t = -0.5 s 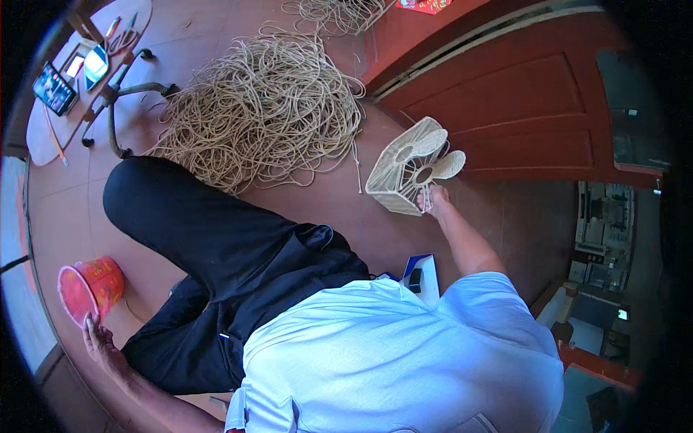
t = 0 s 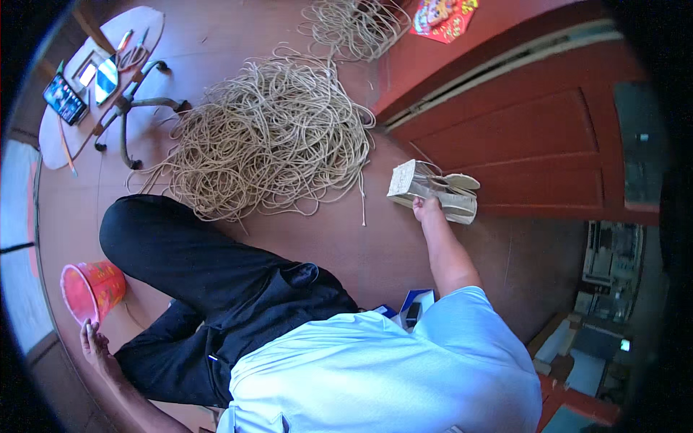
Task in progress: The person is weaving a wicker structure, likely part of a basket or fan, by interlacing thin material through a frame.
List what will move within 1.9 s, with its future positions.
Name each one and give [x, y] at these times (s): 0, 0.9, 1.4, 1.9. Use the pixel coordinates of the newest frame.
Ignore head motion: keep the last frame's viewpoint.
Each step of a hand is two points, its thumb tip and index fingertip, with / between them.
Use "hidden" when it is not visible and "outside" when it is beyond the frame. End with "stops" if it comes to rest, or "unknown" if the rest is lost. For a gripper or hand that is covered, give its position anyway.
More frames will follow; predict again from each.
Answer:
left hand: [86, 333]/[83, 324] [96, 351]/[93, 343] [125, 394]/[126, 390] [166, 408]/[168, 407]
right hand: [426, 189]/[419, 188] [353, 120]/[361, 114] [375, 54]/[387, 36] [359, 57]/[363, 42]

